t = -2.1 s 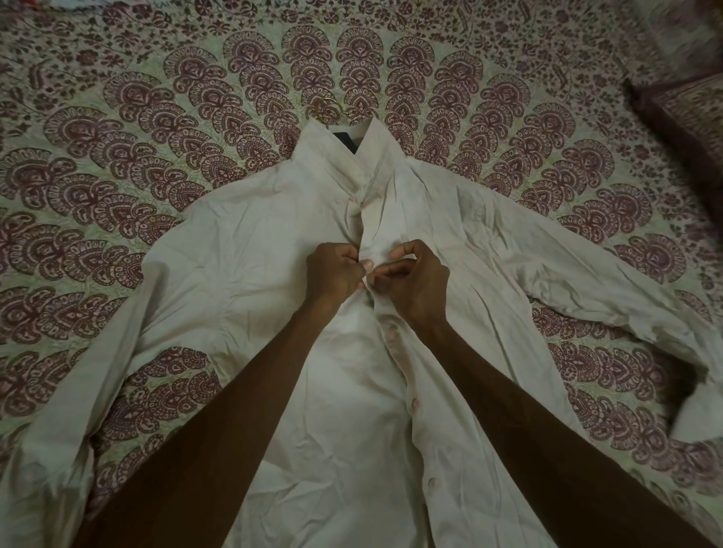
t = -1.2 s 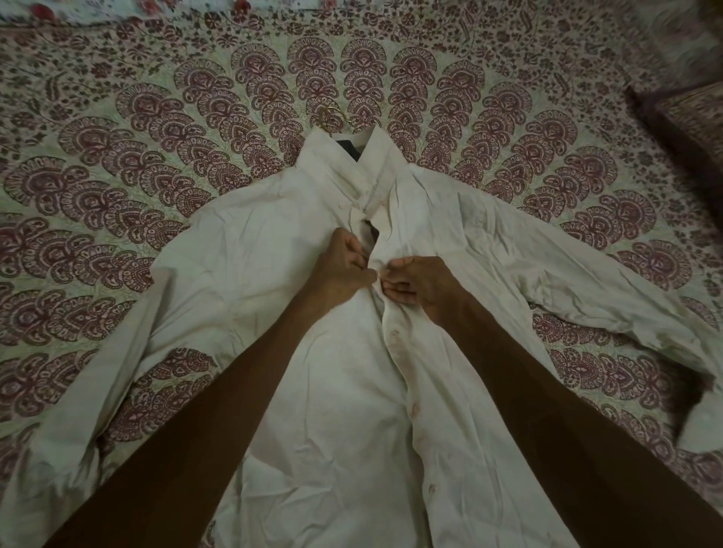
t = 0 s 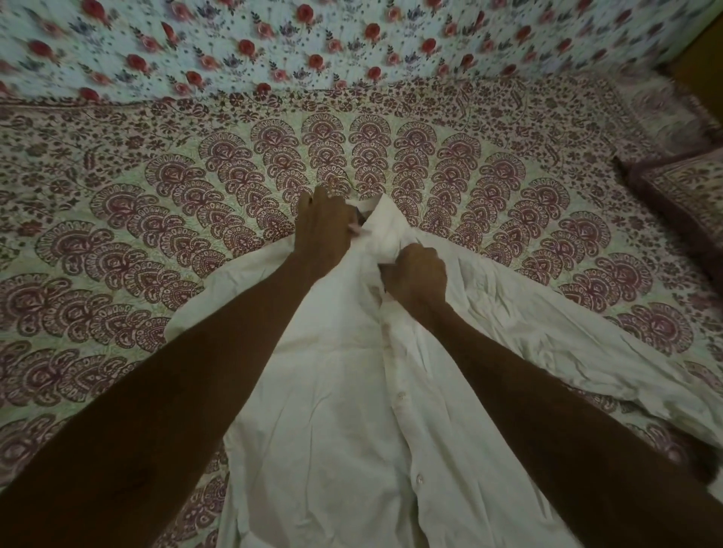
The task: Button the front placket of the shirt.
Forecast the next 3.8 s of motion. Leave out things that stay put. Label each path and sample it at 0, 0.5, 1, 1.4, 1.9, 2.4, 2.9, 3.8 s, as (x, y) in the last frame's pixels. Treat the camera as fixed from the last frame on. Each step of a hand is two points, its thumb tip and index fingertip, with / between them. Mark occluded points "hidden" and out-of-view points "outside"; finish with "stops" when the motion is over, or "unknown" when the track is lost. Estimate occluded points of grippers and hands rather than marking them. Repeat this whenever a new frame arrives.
left hand: (351, 226)/(350, 223) (364, 277)/(354, 264) (359, 273)/(346, 253) (350, 284)/(346, 273) (373, 295)/(367, 288) (365, 290)/(371, 290) (365, 284)/(373, 290) (361, 282)/(367, 288)
right hand: (388, 262)/(398, 270) (394, 264)/(403, 252) (398, 246)/(410, 254) (392, 262)/(403, 266) (387, 290)/(381, 293) (388, 304)/(390, 298) (385, 293)/(383, 295) (388, 300)/(385, 297)

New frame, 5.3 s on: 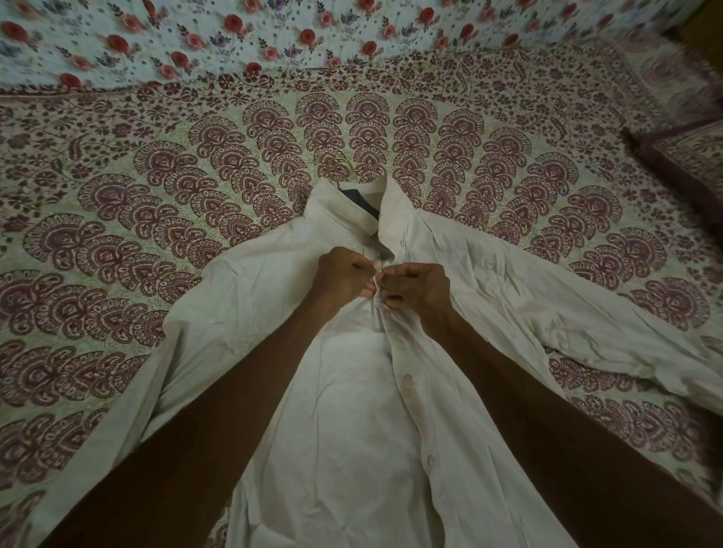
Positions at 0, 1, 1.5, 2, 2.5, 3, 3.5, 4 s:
left hand: (376, 267)/(376, 273) (379, 271)/(359, 255) (377, 278)/(370, 257) (358, 244)/(372, 202) (342, 223)/(347, 206) (329, 270)/(320, 256) (352, 220)/(346, 210) (367, 250)/(363, 244)
right hand: (388, 283)/(384, 279) (387, 281)/(385, 281) (389, 282)/(388, 283) (380, 246)/(401, 235) (383, 228)/(394, 229) (396, 263)/(391, 265) (399, 236)/(398, 253) (394, 234)/(396, 241)

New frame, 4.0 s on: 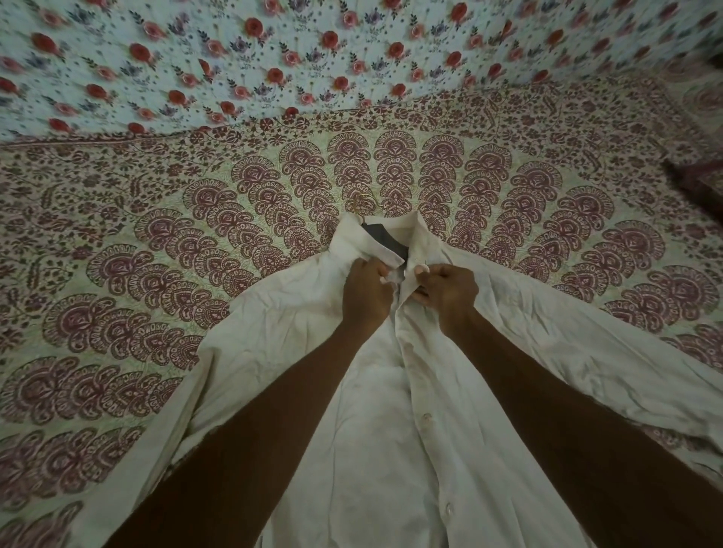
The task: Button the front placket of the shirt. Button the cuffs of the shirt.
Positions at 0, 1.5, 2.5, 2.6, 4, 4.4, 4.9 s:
white long-sleeved shirt: (398, 398) (398, 396) (395, 398) (396, 399) (424, 433) (411, 469) (461, 460)
left hand: (390, 283)/(386, 278) (386, 271)/(390, 279) (374, 287)/(374, 275) (377, 289)/(372, 273) (412, 375)/(404, 332) (483, 469)/(488, 395) outside
right hand: (416, 269)/(418, 276) (406, 277)/(403, 278) (399, 280)/(405, 265) (399, 281)/(405, 265) (490, 367)/(495, 342) (594, 511)/(585, 442) outside

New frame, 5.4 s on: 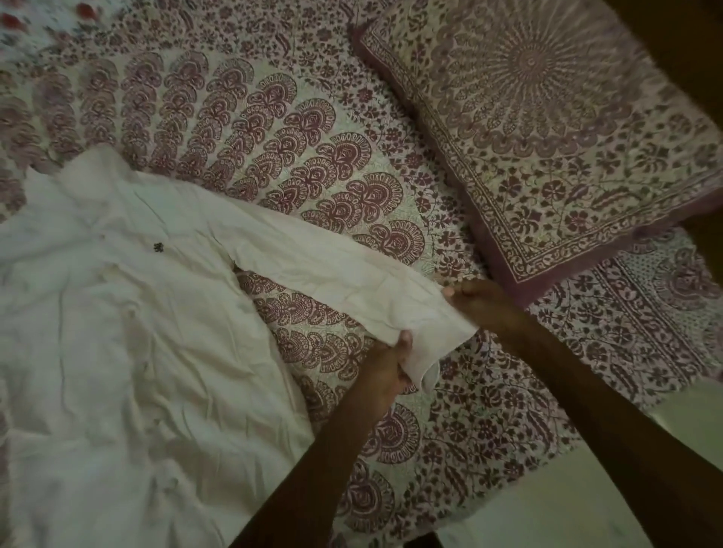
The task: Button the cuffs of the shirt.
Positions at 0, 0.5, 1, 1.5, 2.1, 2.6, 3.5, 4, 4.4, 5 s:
white long-sleeved shirt: (141, 350) (139, 364) (133, 368) (127, 371) (115, 374) (118, 369) (132, 363) stops
left hand: (411, 337)/(417, 345) (365, 386)/(347, 382) (372, 354)/(368, 361) (335, 359)/(316, 342) (291, 378)/(297, 370) (317, 388)/(317, 386) (327, 431)/(345, 398) (318, 399)/(323, 400) (306, 398)/(327, 382) (316, 394)/(317, 385)
right hand: (441, 293)/(447, 313) (408, 338)/(417, 333) (402, 376)/(394, 370) (375, 393)/(382, 375) (381, 362)/(378, 362) (401, 371)/(390, 361) (375, 390)/(365, 389) (371, 392)/(368, 382) (343, 390)/(335, 386) (338, 386)/(343, 374)

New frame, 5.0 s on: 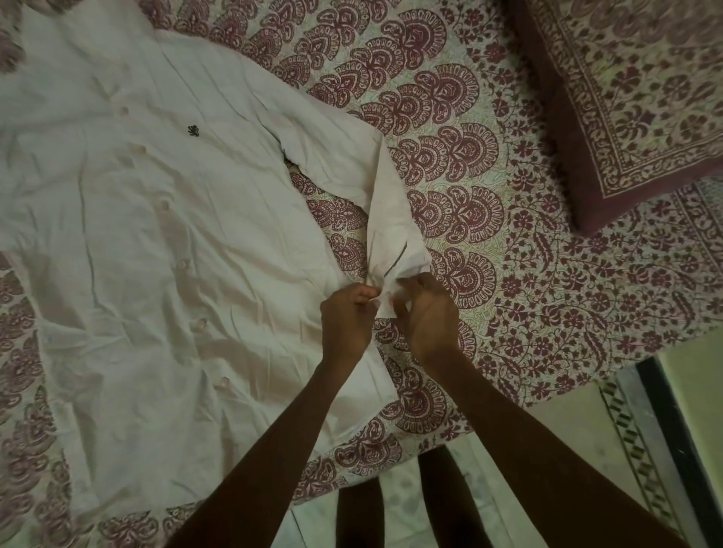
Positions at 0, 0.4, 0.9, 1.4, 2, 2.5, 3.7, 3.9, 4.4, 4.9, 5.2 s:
left hand: (377, 300)/(377, 292) (372, 297)/(370, 290) (373, 292)/(375, 284) (392, 290)/(389, 279) (386, 289)/(388, 279) (392, 301)/(391, 288) (393, 288)/(388, 266) (391, 290)/(388, 267) (393, 294)/(391, 266) (397, 281)/(394, 264) (398, 271)/(399, 249)
right hand: (398, 295)/(402, 283) (390, 297)/(390, 305) (400, 303)/(396, 299) (403, 285)/(401, 281) (396, 294)/(410, 281) (394, 296)/(405, 287) (398, 292)/(420, 287) (401, 292)/(411, 282) (405, 294)/(392, 280) (402, 284)/(400, 275) (410, 276)/(411, 269)

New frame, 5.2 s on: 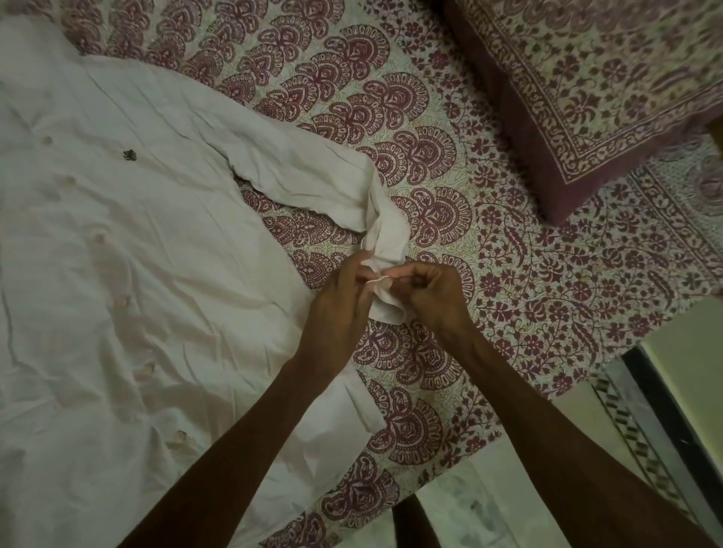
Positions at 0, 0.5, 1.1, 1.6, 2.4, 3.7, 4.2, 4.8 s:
white long-sleeved shirt: (120, 288) (113, 290) (116, 276) (132, 265) (145, 256) (118, 239) (113, 227) (126, 235)
left hand: (369, 278)/(368, 254) (398, 254)/(396, 259) (423, 214)/(434, 188) (431, 253)/(425, 203) (410, 217)/(420, 213) (133, 48)/(134, 38) (144, 107)/(157, 35) (191, 142)/(161, 91)
right hand: (384, 283)/(384, 277) (410, 273)/(409, 262) (468, 219)/(498, 224) (532, 224)/(535, 224) (499, 222)/(499, 193) (226, 56)/(226, 61) (186, 51)/(231, 68) (192, 142)/(202, 146)

